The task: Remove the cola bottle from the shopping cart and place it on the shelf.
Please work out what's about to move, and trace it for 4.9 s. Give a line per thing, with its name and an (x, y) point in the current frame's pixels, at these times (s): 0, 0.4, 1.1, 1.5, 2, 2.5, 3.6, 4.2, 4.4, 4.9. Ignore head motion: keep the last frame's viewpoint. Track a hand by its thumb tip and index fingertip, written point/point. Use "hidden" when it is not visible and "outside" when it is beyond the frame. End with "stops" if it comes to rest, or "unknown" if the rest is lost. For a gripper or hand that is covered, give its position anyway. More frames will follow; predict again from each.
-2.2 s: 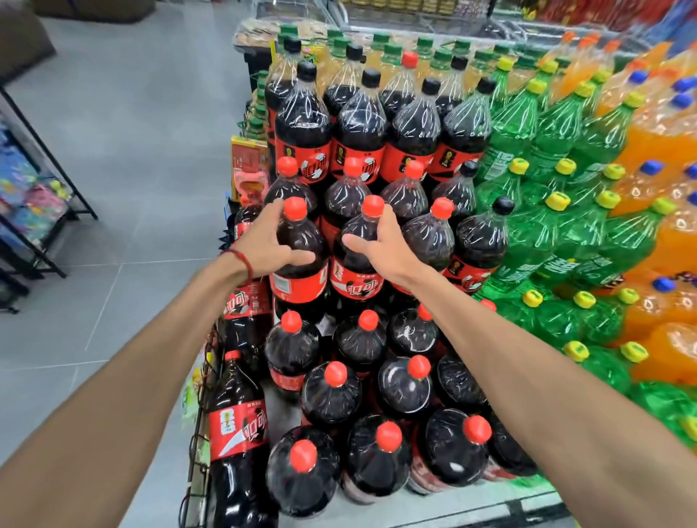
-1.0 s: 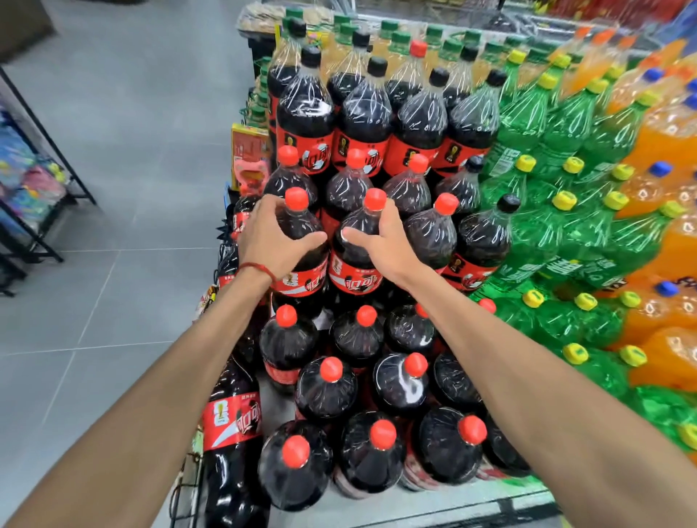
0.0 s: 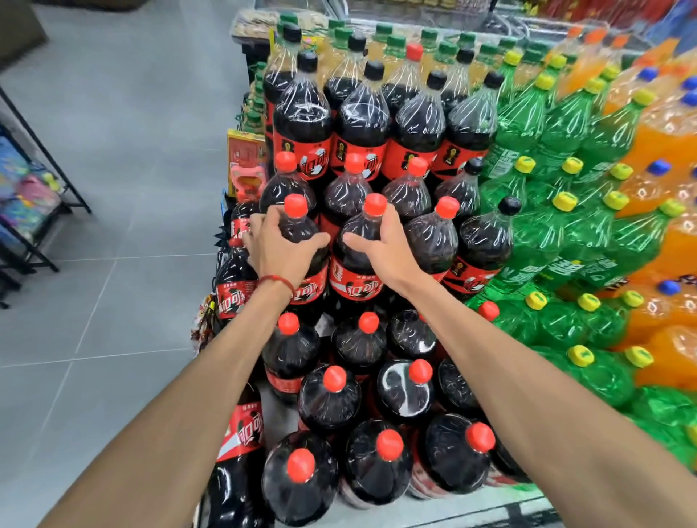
large red-capped cola bottle: (237, 446) (237, 446) (237, 446) (237, 446) (237, 446) (236, 435) (239, 447) outside outside outside
left hand: (328, 234)/(293, 218) (326, 239)/(300, 220) (298, 281)/(259, 235) (212, 441)/(226, 388) (159, 432)/(175, 405) (225, 364)/(228, 342) (236, 374)/(245, 368) (193, 523)/(222, 490) outside/(219, 512) outside/(210, 512)
right hand: (341, 235)/(360, 211) (349, 238)/(366, 222) (356, 326)/(361, 287) (257, 461)/(242, 425) (185, 507)/(190, 475) (212, 447)/(258, 418) (184, 454)/(272, 434) outside outside outside

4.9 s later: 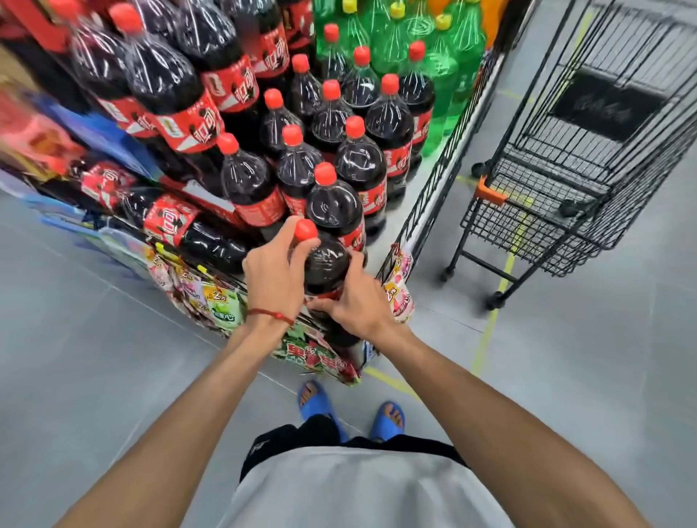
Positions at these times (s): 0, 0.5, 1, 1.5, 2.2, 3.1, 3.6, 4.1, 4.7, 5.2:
large red-capped cola bottle: (176, 222) (176, 222) (176, 222) (176, 222) (182, 222) (200, 231) (258, 242) (275, 237) (279, 238) (287, 242)
left hand: (314, 232)/(309, 224) (305, 252)/(293, 219) (211, 275)/(218, 256) (115, 246)/(114, 228) (128, 188)/(137, 182) (163, 187)/(178, 212) (228, 205)/(234, 224) (241, 194)/(260, 216) (244, 207)/(252, 226) (177, 216)/(189, 221)
right hand: (305, 302)/(343, 251) (298, 297)/(339, 250) (271, 314)/(283, 307) (193, 253)/(195, 244) (138, 228)/(171, 190) (147, 235)/(191, 192) (203, 244)/(259, 209) (233, 243)/(265, 196) (232, 233)/(260, 203) (185, 231)/(183, 220)

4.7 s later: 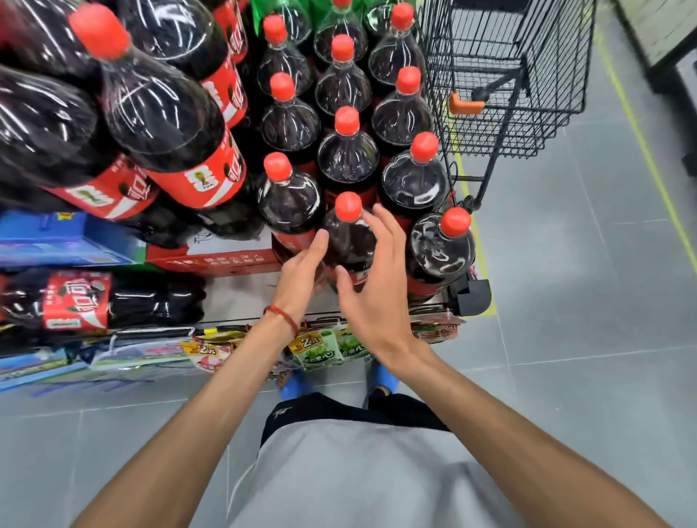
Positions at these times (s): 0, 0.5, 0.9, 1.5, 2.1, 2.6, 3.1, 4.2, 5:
large red-capped cola bottle: (85, 302) (85, 302) (85, 302) (56, 300) (42, 310) (153, 287) (197, 285) (275, 270) (291, 258)
left hand: (328, 233)/(343, 249) (240, 287)/(251, 286) (69, 341)/(55, 334) outside outside (84, 273)/(123, 290) (159, 251)/(187, 271) (253, 245)/(275, 264) (252, 233)/(281, 254)
right hand: (345, 268)/(368, 217) (281, 297)/(272, 286) (142, 331)/(133, 322) (22, 326)/outside (13, 344)/(2, 286) (82, 316)/(86, 260) (145, 268)/(159, 247) (233, 239)/(247, 234) (251, 234)/(274, 227)

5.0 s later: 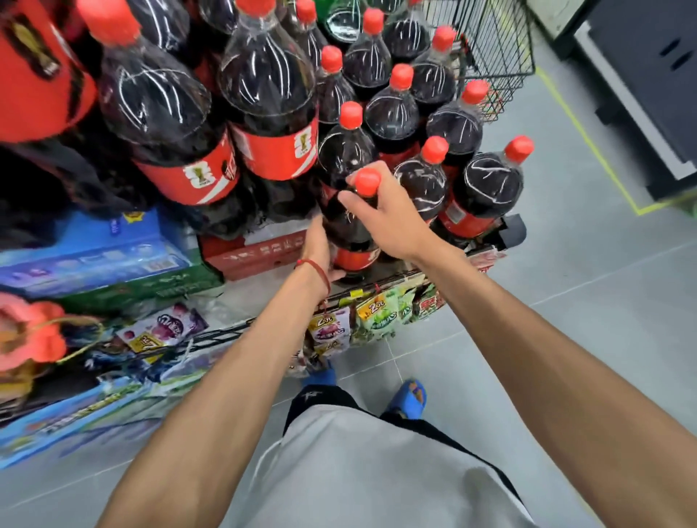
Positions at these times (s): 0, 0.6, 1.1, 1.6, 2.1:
large red-capped cola bottle: (353, 226) (351, 241) (344, 237) (348, 234) (353, 238)
left hand: (326, 202)/(346, 222) (320, 228)/(334, 247) (314, 224)/(340, 239) (314, 229)/(344, 239) (325, 233)/(340, 242)
right hand: (344, 195)/(357, 188) (366, 228)/(368, 197) (357, 260)/(380, 223) (365, 248)/(384, 215) (395, 261)/(389, 242)

